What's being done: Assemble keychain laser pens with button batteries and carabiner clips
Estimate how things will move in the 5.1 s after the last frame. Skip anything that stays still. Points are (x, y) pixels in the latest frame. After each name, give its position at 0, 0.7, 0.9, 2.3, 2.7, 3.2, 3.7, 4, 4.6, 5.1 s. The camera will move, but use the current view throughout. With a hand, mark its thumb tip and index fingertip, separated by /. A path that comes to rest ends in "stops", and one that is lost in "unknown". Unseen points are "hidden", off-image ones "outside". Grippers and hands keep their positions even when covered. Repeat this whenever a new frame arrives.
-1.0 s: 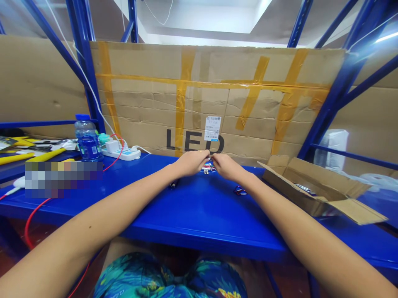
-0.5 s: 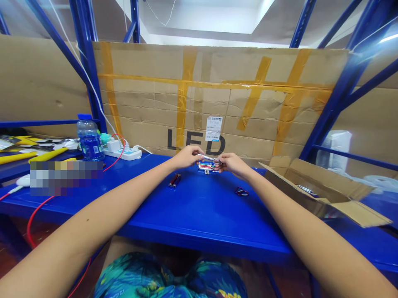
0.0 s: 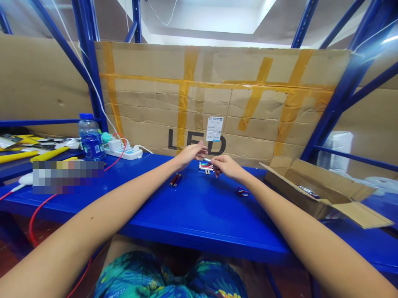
left hand: (205, 143)/(209, 151) (188, 133)/(203, 147) (188, 133)/(203, 148) (188, 133)/(203, 148) (189, 134)/(203, 149) (189, 134)/(204, 149) (207, 160)/(209, 154) (208, 162)/(209, 160) (202, 160)/(204, 161) (201, 158)/(202, 158)
right hand: (209, 162)/(216, 168) (208, 162)/(213, 168) (208, 162)/(212, 169) (209, 162)/(211, 168) (211, 161)/(213, 167) (212, 160)/(214, 167) (208, 162)/(210, 162) (209, 166)/(210, 158) (218, 161)/(213, 161) (214, 158)/(210, 160)

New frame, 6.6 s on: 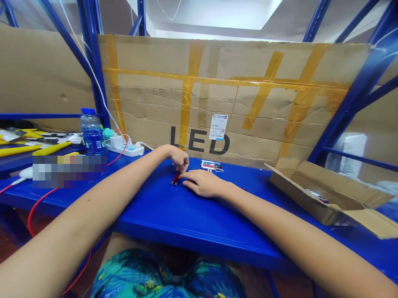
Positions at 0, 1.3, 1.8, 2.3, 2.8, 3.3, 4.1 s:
blue laser pen: (180, 179) (219, 177) (219, 181) (218, 182) (215, 183) (219, 165) (221, 166)
left hand: (180, 171)/(184, 172) (197, 176)/(200, 179) (204, 168)/(210, 171) (202, 170)/(208, 174) (200, 174)/(202, 175) (212, 160)/(213, 160) (204, 173)/(207, 174)
right hand: (184, 183)/(177, 181) (224, 183)/(220, 177) (225, 187)/(217, 179) (225, 187)/(217, 182) (219, 187)/(218, 184) (218, 172)/(218, 168) (219, 174)/(219, 171)

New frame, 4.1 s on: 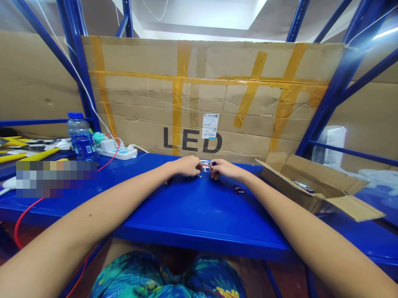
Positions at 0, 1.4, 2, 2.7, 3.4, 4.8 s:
blue laser pen: (213, 164) (212, 169) (211, 167) (207, 163) (196, 149) (207, 155)
left hand: (198, 172)/(201, 173) (203, 170)/(205, 172) (207, 167)/(206, 167) (208, 161)/(208, 161) (200, 151)/(202, 149) (206, 156)/(208, 158)
right hand: (212, 172)/(212, 169) (214, 175)/(209, 175) (213, 176)/(208, 175) (206, 169)/(204, 168) (204, 165)/(204, 166) (209, 155)/(211, 160)

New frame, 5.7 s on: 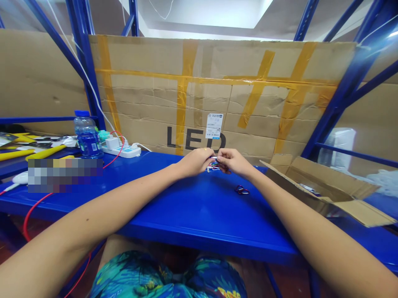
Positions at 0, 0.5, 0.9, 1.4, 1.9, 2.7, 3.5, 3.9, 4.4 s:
small carabiner clip: (240, 189) (240, 189) (240, 189) (240, 189) (239, 187) (216, 166) (215, 156) (216, 155) (220, 164)
left hand: (213, 159)/(213, 160) (213, 159)/(212, 160) (212, 158)/(212, 159) (210, 156)/(209, 158) (207, 154)/(206, 154) (212, 162)/(214, 164) (211, 159)/(211, 157) stops
right hand: (215, 159)/(221, 160) (215, 159)/(223, 160) (215, 158)/(222, 159) (214, 156)/(221, 160) (235, 187)/(242, 186) (216, 167)/(217, 169) (218, 159)/(218, 167) (218, 158)/(217, 165) (217, 161)/(214, 166)

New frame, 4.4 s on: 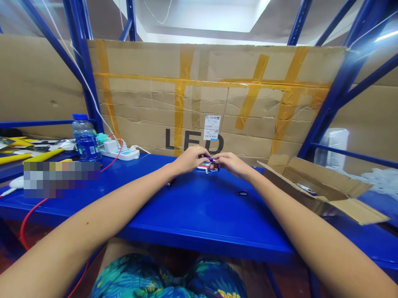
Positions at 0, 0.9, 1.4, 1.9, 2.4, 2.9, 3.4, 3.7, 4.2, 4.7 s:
left hand: (209, 159)/(211, 159) (186, 129)/(205, 143) (190, 132)/(207, 146) (190, 132)/(207, 147) (190, 132)/(207, 147) (191, 133)/(207, 147) (192, 132)/(207, 147) (192, 133)/(207, 148) (192, 133)/(207, 147) (196, 135)/(208, 148)
right hand: (215, 163)/(212, 167) (214, 159)/(211, 163) (212, 160)/(208, 164) (213, 160)/(208, 162) (212, 160)/(207, 162) (212, 160)/(206, 161) (213, 160)/(207, 161) (212, 159)/(209, 161) (212, 159)/(209, 162) (213, 158)/(214, 163)

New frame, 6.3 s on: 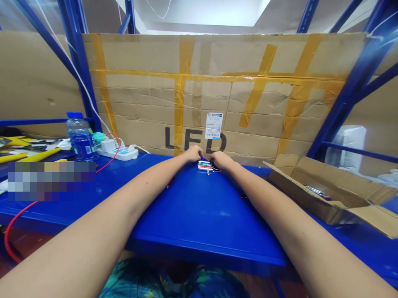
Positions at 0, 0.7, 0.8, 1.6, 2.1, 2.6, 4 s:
red laser pen: (169, 184) (169, 184) (169, 184) (169, 184) (169, 184) (169, 184) (200, 182)
row of assembled laser pens: (206, 166) (206, 166) (206, 166) (205, 167) (203, 176) stops
left hand: (199, 159)/(203, 159) (200, 159)/(204, 160) (201, 159)/(205, 160) (207, 172)/(207, 166) (207, 180)/(208, 173) (199, 164)/(200, 166) (190, 180)/(190, 181)
right hand: (215, 162)/(211, 163) (216, 164)/(208, 162) (216, 163)/(207, 161) (209, 166)/(206, 167) (209, 173)/(205, 173) (213, 168)/(207, 170) (206, 192)/(211, 193)

